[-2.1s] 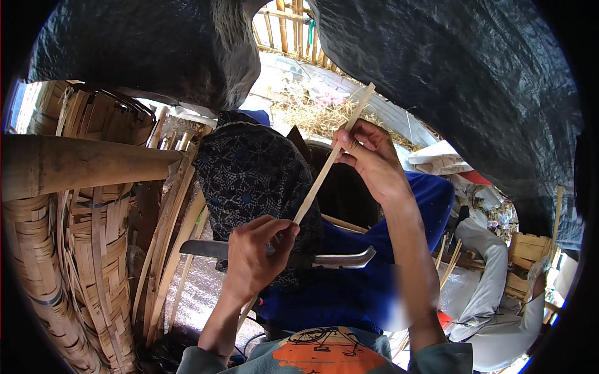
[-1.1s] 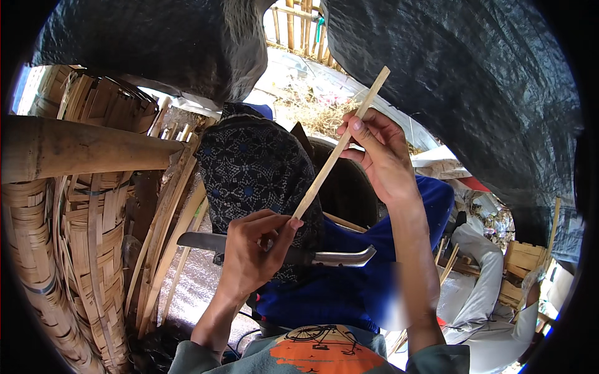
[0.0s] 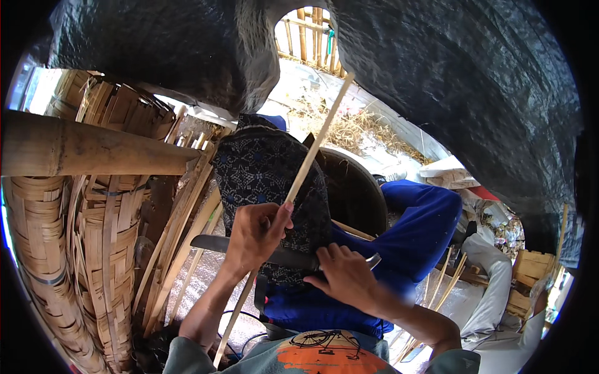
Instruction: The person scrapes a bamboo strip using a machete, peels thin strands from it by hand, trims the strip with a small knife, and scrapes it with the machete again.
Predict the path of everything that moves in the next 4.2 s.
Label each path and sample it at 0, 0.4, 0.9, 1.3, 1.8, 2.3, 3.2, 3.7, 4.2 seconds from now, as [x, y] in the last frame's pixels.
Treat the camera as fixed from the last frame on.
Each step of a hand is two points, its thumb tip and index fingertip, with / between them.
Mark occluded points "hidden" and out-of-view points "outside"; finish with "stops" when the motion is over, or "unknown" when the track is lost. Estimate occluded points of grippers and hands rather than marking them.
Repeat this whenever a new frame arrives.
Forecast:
long thin bamboo strip: [285, 208] [262, 189] [280, 217] [265, 226] [275, 217] [285, 234] [272, 214] [278, 221] [179, 220]
machete with long dark blade: [288, 258] [312, 234] [372, 185] [293, 205] [290, 203] [287, 185] [279, 191] [289, 157] [313, 221]
left hand: [289, 205]/[285, 226] [264, 197]/[260, 224] [282, 215]/[278, 233] [265, 228]/[266, 245] [275, 215]/[273, 234] [284, 229]/[280, 248] [274, 203]/[272, 225] [278, 212]/[275, 233] [177, 222]/[193, 241]
right hand: [309, 270]/[326, 257] [350, 269]/[358, 252] [398, 253]/[400, 236] [348, 245]/[347, 223] [344, 230]/[354, 222] [332, 223]/[348, 219] [332, 222]/[346, 223] [334, 198]/[341, 189] [373, 238]/[382, 211]

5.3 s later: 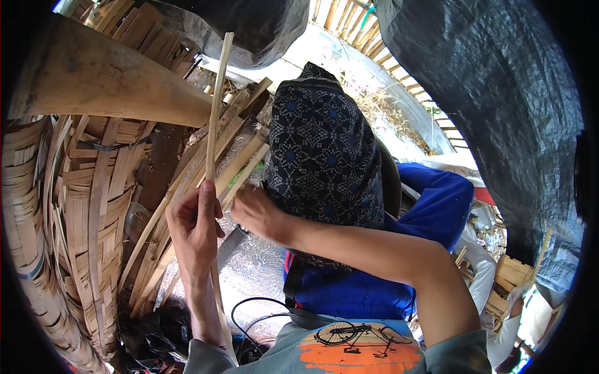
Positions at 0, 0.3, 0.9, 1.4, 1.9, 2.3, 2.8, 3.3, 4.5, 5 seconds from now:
long thin bamboo strip: [210, 182] [223, 184] [233, 170] [336, 190] [331, 191] [333, 204] [326, 198] [327, 196] [319, 186] [321, 186]
small green-handled knife: hidden [257, 166] [327, 200] [370, 173] [365, 173] [374, 155] [356, 180] [360, 184] [342, 175] [347, 171]
left hand: [206, 180]/[220, 214] [220, 182]/[232, 215] [233, 171]/[238, 206] [345, 174]/[334, 203] [341, 175]/[331, 205] [338, 189]/[329, 215] [334, 183]/[326, 206] [333, 182]/[327, 209] [321, 167]/[324, 202] [321, 169]/[324, 201]
right hand: [240, 211]/[244, 207] [235, 190]/[235, 171] [336, 211]/[348, 206] [373, 183]/[382, 181] [371, 185]/[379, 190] [371, 177]/[379, 175] [360, 191]/[371, 193] [367, 191]/[377, 197] [347, 183]/[362, 186] [350, 181]/[363, 183]

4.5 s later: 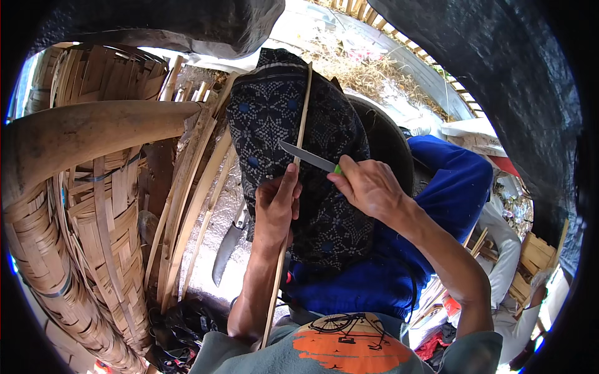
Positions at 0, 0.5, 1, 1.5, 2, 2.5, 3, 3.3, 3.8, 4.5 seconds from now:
long thin bamboo strip: [292, 183] [295, 184] [291, 183] [305, 185] [304, 193] [298, 171] [295, 178] [289, 173] [294, 176] [314, 181]
small green-handled knife: [326, 165] [328, 161] [321, 154] [337, 158] [338, 156] [334, 164] [336, 120] [325, 141] [333, 128] [337, 167]
left hand: [292, 163]/[301, 199] [293, 165]/[301, 198] [295, 164]/[299, 197] [311, 172]/[314, 189] [299, 206]/[291, 220] [294, 158]/[301, 198] [291, 164]/[296, 200] [281, 156]/[288, 192] [292, 161]/[294, 196] [316, 174]/[311, 196]
right hand: [331, 173]/[351, 175] [331, 173]/[350, 172] [329, 155]/[349, 159] [343, 170]/[360, 173] [342, 167]/[360, 172] [341, 176]/[359, 177] [336, 143]/[353, 149] [328, 155]/[347, 156] [335, 145]/[356, 152] [344, 172]/[365, 174]

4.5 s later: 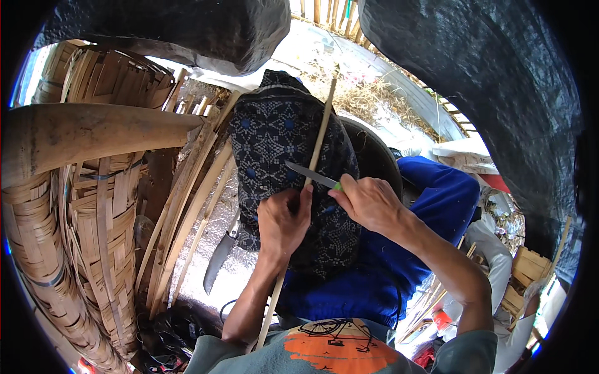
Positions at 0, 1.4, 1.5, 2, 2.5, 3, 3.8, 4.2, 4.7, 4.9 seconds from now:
long thin bamboo strip: [304, 193] [309, 189] [308, 188] [310, 187] [320, 189] [314, 191] [311, 187] [300, 182] [298, 182] [291, 182]
small green-handled knife: [327, 181] [333, 181] [333, 180] [342, 167] [349, 174] [337, 177] [336, 165] [319, 169] [326, 167] [320, 148]
left hand: [307, 187]/[301, 207] [312, 185]/[302, 197] [312, 184]/[302, 196] [307, 168]/[322, 194] [327, 179]/[324, 182] [320, 184]/[315, 184] [314, 184]/[313, 178] [305, 176]/[310, 176] [302, 171]/[315, 176] [296, 167]/[311, 172]
right hand: [333, 186]/[353, 188] [336, 193]/[353, 193] [337, 193]/[353, 193] [346, 177]/[355, 183] [352, 188]/[365, 189] [339, 186]/[355, 190] [340, 171]/[355, 177] [324, 178]/[341, 181] [327, 176]/[344, 178] [323, 156]/[340, 161]

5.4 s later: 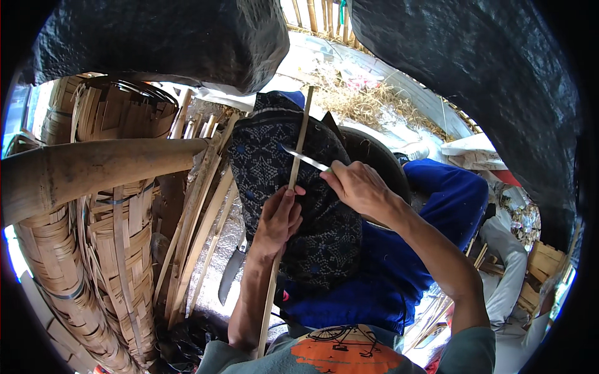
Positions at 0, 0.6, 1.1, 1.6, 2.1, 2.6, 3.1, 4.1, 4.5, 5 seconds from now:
long thin bamboo strip: [288, 201] [287, 196] [280, 200] [282, 198] [289, 198] [289, 201] [290, 209] [303, 217] [296, 206] [293, 203]
small green-handled knife: [322, 167] [323, 173] [310, 163] [315, 167] [328, 128] [327, 173] [320, 177] [331, 145] [326, 170] [315, 152]
left hand: [290, 187]/[305, 191] [280, 183]/[295, 206] [277, 183]/[284, 208] [279, 183]/[284, 209] [283, 187]/[287, 213] [282, 202]/[290, 230] [287, 203]/[295, 232] [299, 208]/[302, 236] [292, 200]/[299, 229] [289, 198]/[299, 225]
right hand: [324, 171]/[342, 176] [326, 183]/[341, 183] [313, 170]/[333, 173] [317, 169]/[333, 172] [324, 138]/[337, 149] [333, 179]/[347, 182] [321, 184]/[340, 185] [326, 160]/[342, 167] [325, 178]/[341, 180] [318, 162]/[335, 167]

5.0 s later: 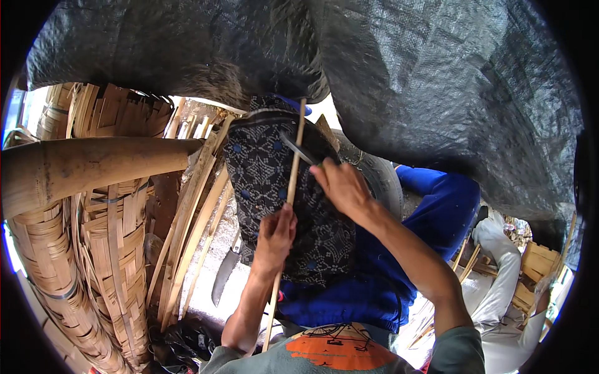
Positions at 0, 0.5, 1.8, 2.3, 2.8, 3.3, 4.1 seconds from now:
long thin bamboo strip: [288, 209] [290, 215] [280, 221] [282, 219] [296, 217] [296, 219] [301, 222]
small green-handled knife: [310, 160] [319, 183] [313, 158] [318, 129] [325, 165] [328, 145] [356, 137]
left hand: [284, 204]/[294, 230] [290, 209]/[298, 220] [276, 215]/[287, 228] [276, 216]/[286, 229] [297, 215]/[303, 224] [299, 219]/[302, 229] [303, 218]/[304, 227]
right hand: [312, 170]/[329, 175] [322, 191]/[337, 192] [315, 161]/[330, 167] [320, 142]/[328, 149] [332, 167]/[344, 171] [334, 159]/[348, 163] [362, 140]/[373, 151]

